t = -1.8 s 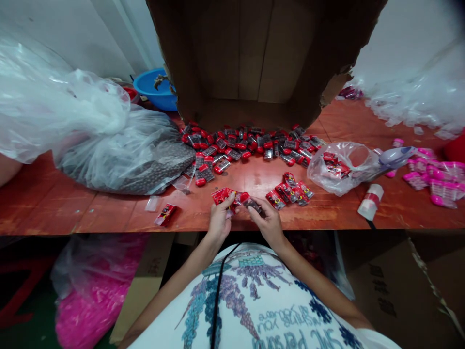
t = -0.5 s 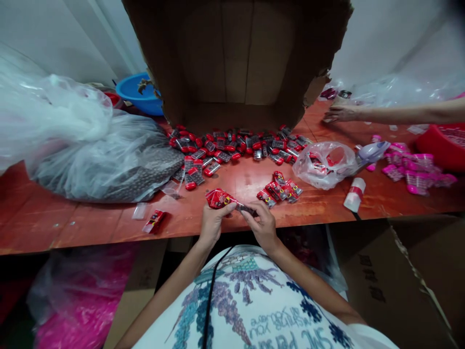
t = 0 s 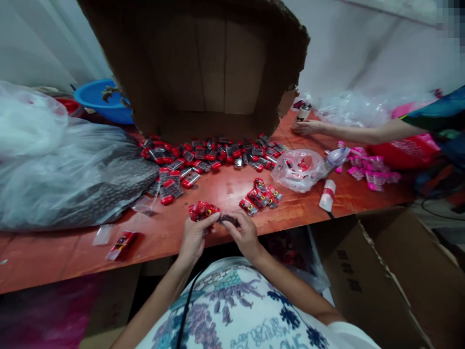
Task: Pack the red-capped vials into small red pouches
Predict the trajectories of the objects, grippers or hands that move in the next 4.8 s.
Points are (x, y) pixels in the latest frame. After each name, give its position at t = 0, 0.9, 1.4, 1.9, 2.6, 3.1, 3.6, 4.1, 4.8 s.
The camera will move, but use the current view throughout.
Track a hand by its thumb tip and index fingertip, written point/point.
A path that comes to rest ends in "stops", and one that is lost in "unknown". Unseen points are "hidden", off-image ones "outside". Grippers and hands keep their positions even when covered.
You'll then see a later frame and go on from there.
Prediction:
stack of red pouches: (199, 210) (204, 210) (214, 215) (228, 215) (291, 229) (277, 240) (272, 248) (277, 241) (182, 239)
red-capped vial: (225, 217) (227, 217) (233, 218) (254, 214) hidden hidden hidden hidden hidden
bunch of vials in red pouches: (260, 198) (260, 198) (260, 198) (266, 197) (306, 221) hidden hidden hidden hidden
left hand: (219, 213)/(215, 212) (221, 211)/(216, 213) (233, 221)/(228, 217) (245, 221)/(236, 212) (292, 234)/(297, 220) (279, 243)/(284, 237) (277, 251)/(277, 244) (288, 249)/(287, 242) (195, 241)/(190, 232)
right hand: (227, 223)/(226, 216) (229, 226)/(227, 214) (238, 229)/(236, 214) (260, 213)/(263, 197) (298, 231)/(301, 212) (289, 268)/(292, 265) unknown

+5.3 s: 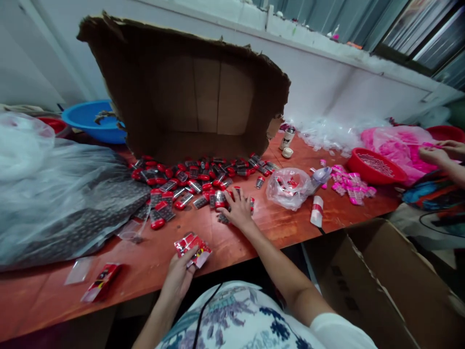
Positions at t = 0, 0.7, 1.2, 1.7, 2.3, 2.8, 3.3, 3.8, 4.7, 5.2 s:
stack of red pouches: (191, 248) (197, 242) (203, 248) (201, 250) (200, 252) (199, 254) (173, 248) (184, 252) (189, 253) (191, 253)
red-capped vial: hidden (227, 225) (227, 225) (227, 225) (227, 225) (227, 225) (217, 228) (211, 238) (223, 231) (219, 237)
left hand: (200, 247)/(196, 242) (209, 240)/(206, 237) (213, 244)/(209, 241) (207, 246)/(204, 243) (207, 247)/(204, 245) (206, 249)/(203, 245) (184, 247)/(181, 240) (196, 256)/(194, 242) (198, 249)/(194, 240) (204, 255)/(201, 249)
right hand: (219, 208)/(225, 191) (213, 247)/(213, 233) (217, 245)/(216, 247) (239, 216)/(240, 214) (234, 212)/(236, 212) (228, 213)/(231, 207) (210, 230)/(208, 220) (206, 247)/(198, 233) (221, 234)/(221, 223) (206, 249)/(212, 231)

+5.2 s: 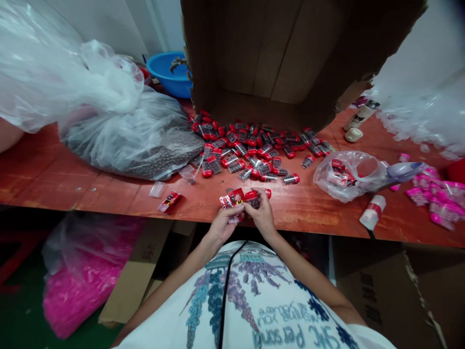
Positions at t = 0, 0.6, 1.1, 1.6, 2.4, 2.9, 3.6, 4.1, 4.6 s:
stack of red pouches: (232, 202) (227, 197) (218, 194) (221, 193) (226, 195) (226, 195) (234, 203) (238, 200) (229, 201)
red-capped vial: (253, 199) (255, 197) (247, 205) (248, 200) (247, 202) (249, 203) (280, 195) (294, 201) (294, 201)
left hand: (242, 207)/(240, 202) (239, 202)/(236, 199) (231, 192)/(229, 191) (238, 195)/(233, 192) (245, 204)/(238, 192) (243, 202)/(238, 195) (245, 205)/(242, 196) (251, 205)/(246, 203) (238, 197)/(235, 196)
right hand: (245, 203)/(252, 190) (248, 201)/(253, 187) (243, 210)/(245, 197) (247, 205)/(246, 192) (246, 207)/(248, 200) (246, 210)/(249, 198) (283, 203)/(285, 192) (252, 207)/(251, 201) (257, 195)/(257, 189)

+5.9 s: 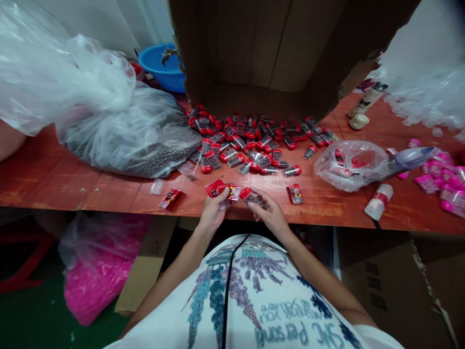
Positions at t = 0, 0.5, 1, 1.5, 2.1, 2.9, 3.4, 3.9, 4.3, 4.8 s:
stack of red pouches: (217, 189) (217, 188) (224, 190) (224, 190) (215, 177) (225, 183) (233, 189) (234, 199) (237, 196) (224, 194)
red-capped vial: (251, 197) (246, 200) (249, 202) (245, 203) (241, 186) (251, 196) (249, 194) (277, 192) (286, 195) (286, 195)
left hand: (231, 189)/(227, 185) (232, 190)/(226, 184) (243, 198)/(237, 193) (240, 193)/(236, 191) (236, 181)/(230, 173) (248, 194)/(239, 186) (250, 200)/(246, 193) (242, 197)/(242, 193) (249, 196)/(245, 192) (233, 188)/(229, 187)
right hand: (250, 205)/(250, 190) (247, 209)/(244, 194) (245, 213)/(246, 198) (243, 216)/(244, 197) (242, 198)/(243, 182) (248, 204)/(248, 190) (250, 205)/(249, 189) (280, 198)/(281, 193) (251, 200)/(250, 189) (258, 168)/(261, 160)

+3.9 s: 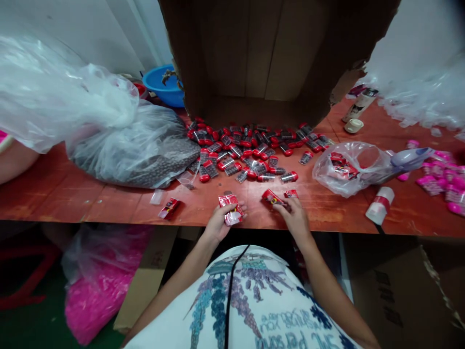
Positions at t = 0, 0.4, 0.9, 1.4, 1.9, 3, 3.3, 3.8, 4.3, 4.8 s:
stack of red pouches: (230, 207) (233, 204) (221, 203) (217, 206) (215, 202) (217, 197) (218, 197) (215, 197) (222, 201) (229, 210)
red-capped vial: (273, 199) (282, 201) stops
red-capped vial: hidden hidden hidden (251, 186) (243, 205) (244, 206) (248, 206) (245, 207) (243, 202) (255, 203)
left hand: (238, 205)/(238, 202) (245, 204)/(241, 200) (228, 196)/(226, 196) (219, 194)/(218, 196) (224, 193)/(221, 195) (239, 205)/(232, 197) (239, 203)/(232, 197) (237, 203)/(231, 199) (241, 208)/(236, 202) (240, 208)/(237, 203)
right hand: (276, 205)/(277, 200) (247, 208)/(245, 197) (254, 176)/(257, 168) (254, 192)/(252, 179) (244, 212)/(241, 199) (245, 214)/(245, 206) (248, 212)/(249, 204) (246, 215)/(247, 207) (246, 213)/(247, 199) (261, 209)/(263, 205)

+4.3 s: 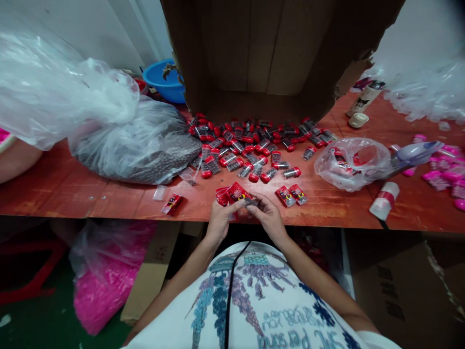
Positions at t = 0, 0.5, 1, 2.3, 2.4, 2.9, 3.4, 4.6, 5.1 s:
stack of red pouches: (225, 196) (231, 204) (230, 198) (207, 194) (207, 195) (209, 194) (208, 196) (217, 193) (218, 192)
red-capped vial: (246, 197) (258, 198) (275, 197) stops
red-capped vial: (256, 173) (256, 173) (256, 173) (239, 199) (239, 199) (237, 199) (239, 202) (241, 201) (244, 203)
left hand: (244, 202)/(239, 197) (242, 203)/(239, 198) (243, 197)/(238, 193) (219, 189)/(217, 190) (219, 189)/(216, 191) (227, 195)/(223, 192) (232, 201)/(225, 195) (237, 195)/(232, 193) (238, 197)/(232, 197)
right hand: (249, 208)/(250, 194) (263, 204)/(266, 200) (247, 202)/(244, 191) (241, 201)/(236, 198) (241, 203)/(237, 197) (239, 205)/(240, 198) (239, 208)/(239, 201) (242, 208)/(241, 193) (242, 211)/(242, 199)

